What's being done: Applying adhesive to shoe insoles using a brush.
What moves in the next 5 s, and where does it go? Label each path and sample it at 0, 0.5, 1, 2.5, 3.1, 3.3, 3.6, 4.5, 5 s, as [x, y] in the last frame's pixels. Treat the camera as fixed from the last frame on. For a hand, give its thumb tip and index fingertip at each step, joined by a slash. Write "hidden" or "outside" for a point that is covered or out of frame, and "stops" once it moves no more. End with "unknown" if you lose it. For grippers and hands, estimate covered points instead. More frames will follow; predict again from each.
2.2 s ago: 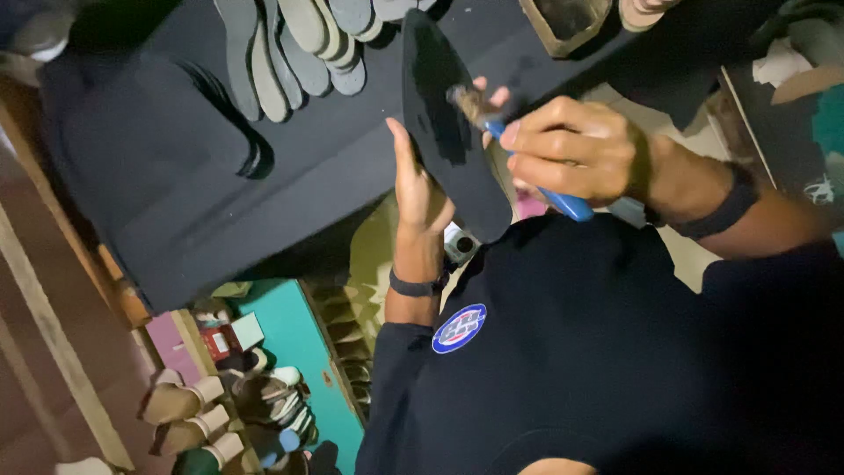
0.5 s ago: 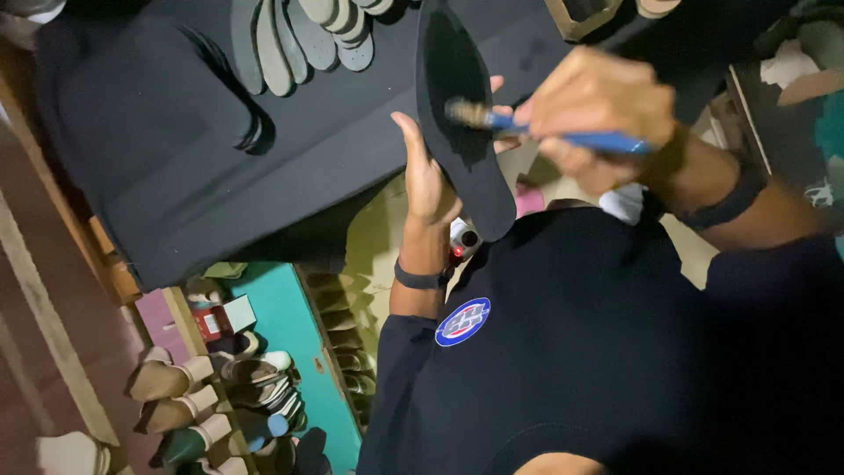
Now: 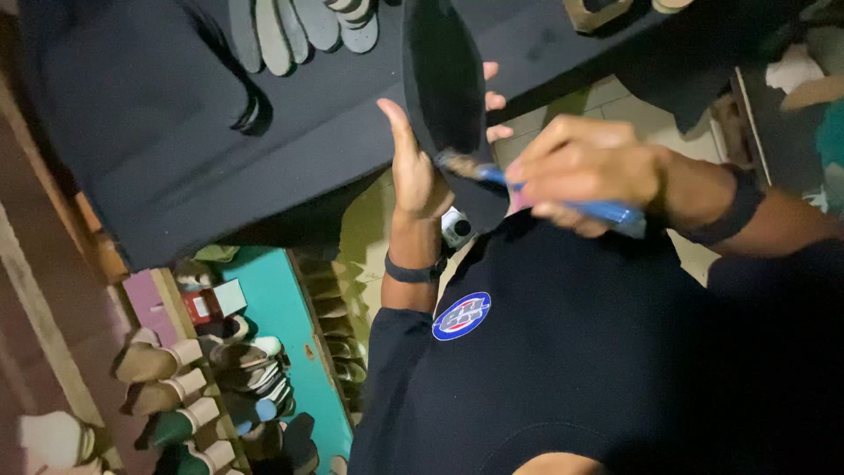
black shoe insole: [450, 103] [463, 106] [456, 99] [489, 67] [483, 65] [481, 62] [479, 70] [480, 82] [472, 94]
blue-handled glue brush: [538, 191] [516, 173] [564, 138] [577, 104] [575, 150] [597, 136] [577, 166] [550, 168] [541, 184]
left hand: [376, 102]/[468, 60] [387, 89]/[486, 70] [387, 74]/[481, 43] [437, 57]/[521, 33] [429, 53]/[518, 34] [422, 53]/[506, 22] [422, 60]/[509, 22] [431, 75]/[525, 65] [427, 91]/[514, 83]
right hand: [531, 201]/[532, 185] [506, 196]/[514, 184] [550, 152]/[561, 130] [569, 130]/[578, 116] [566, 165]/[573, 152] [581, 145]/[589, 134] [566, 172]/[570, 158] [536, 185]/[545, 170] [529, 203]/[533, 190]

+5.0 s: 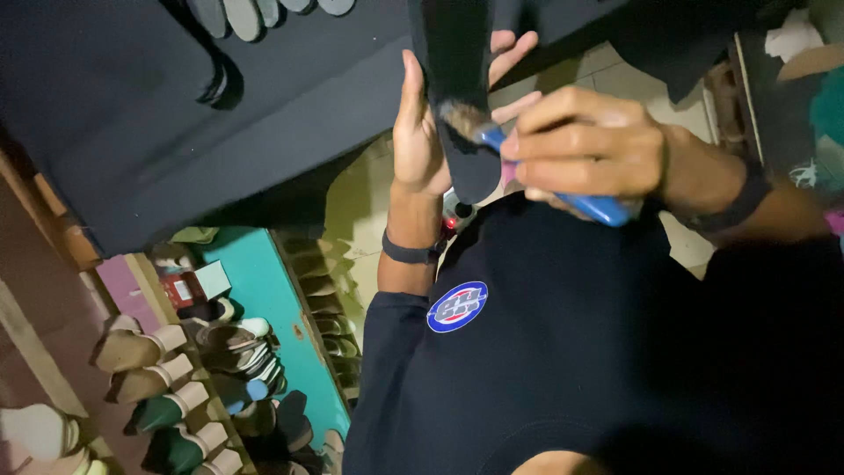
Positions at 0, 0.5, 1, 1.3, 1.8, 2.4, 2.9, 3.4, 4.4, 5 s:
black shoe insole: [456, 59] [458, 64] [457, 51] [448, 49] [426, 53] [429, 49] [421, 47] [423, 45] [449, 41] [447, 36]
blue-handled glue brush: [531, 162] [543, 135] [514, 158] [554, 163] [548, 168] [539, 142] [532, 153] [529, 176] [529, 112] [549, 77]
left hand: [406, 57]/[502, 47] [405, 53]/[498, 11] [404, 49]/[497, 31] [393, 48]/[478, 12] [367, 51]/[456, 12] [375, 52]/[461, 8] [366, 50]/[456, 10] [370, 45]/[459, 2] [410, 56]/[466, 30] [406, 49]/[475, 24]
right hand: [518, 183]/[522, 170] [529, 151]/[537, 132] [500, 187]/[508, 171] [537, 188]/[542, 170] [533, 190]/[538, 173] [524, 162]/[536, 146] [518, 171]/[528, 154] [513, 193]/[519, 176] [519, 137]/[519, 119] [533, 98]/[537, 83]

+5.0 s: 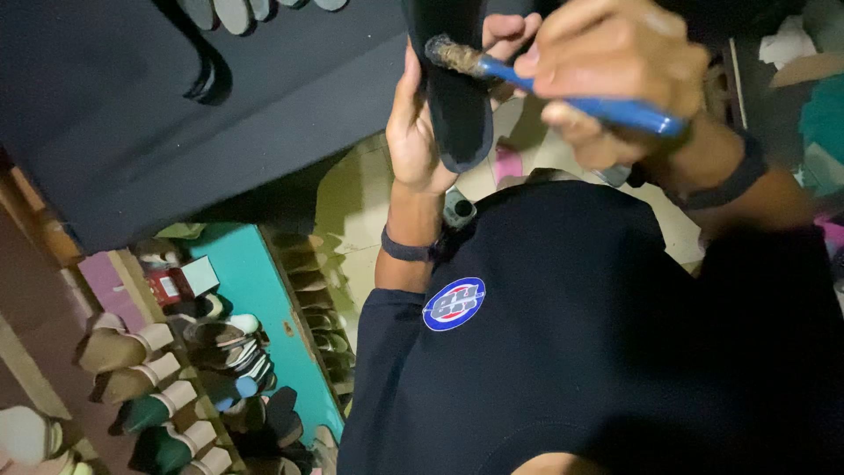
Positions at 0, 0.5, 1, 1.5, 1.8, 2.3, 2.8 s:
black shoe insole: [447, 40] [443, 36] [433, 31] [468, 29] [465, 23] [475, 20] [477, 15]
blue-handled glue brush: [554, 88] [570, 97] [539, 155] outside [547, 62] outside outside
left hand: [404, 51]/[477, 29] [397, 48]/[473, 11] [383, 37]/[475, 5] [422, 73]/[464, 24] [424, 69]/outside [432, 64]/outside [429, 55]/outside
right hand: [536, 109]/[541, 95] [551, 112]/[551, 99] [526, 175]/[526, 160] [608, 9]/outside [519, 85]/[525, 68] [535, 24]/[539, 4] outside

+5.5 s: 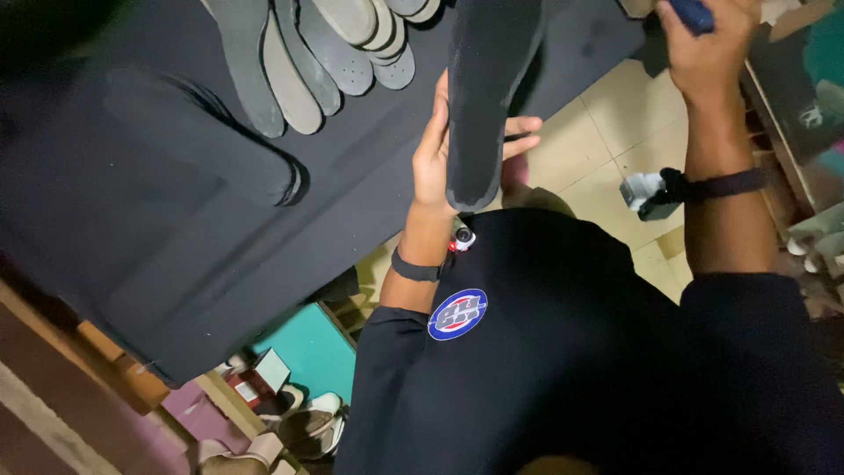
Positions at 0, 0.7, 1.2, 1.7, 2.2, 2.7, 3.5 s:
black shoe insole: [485, 73] [556, 89] [795, 106] outside outside outside outside
left hand: [435, 101]/[463, 57] [504, 104]/[543, 86] [755, 109]/[786, 90] outside outside outside outside

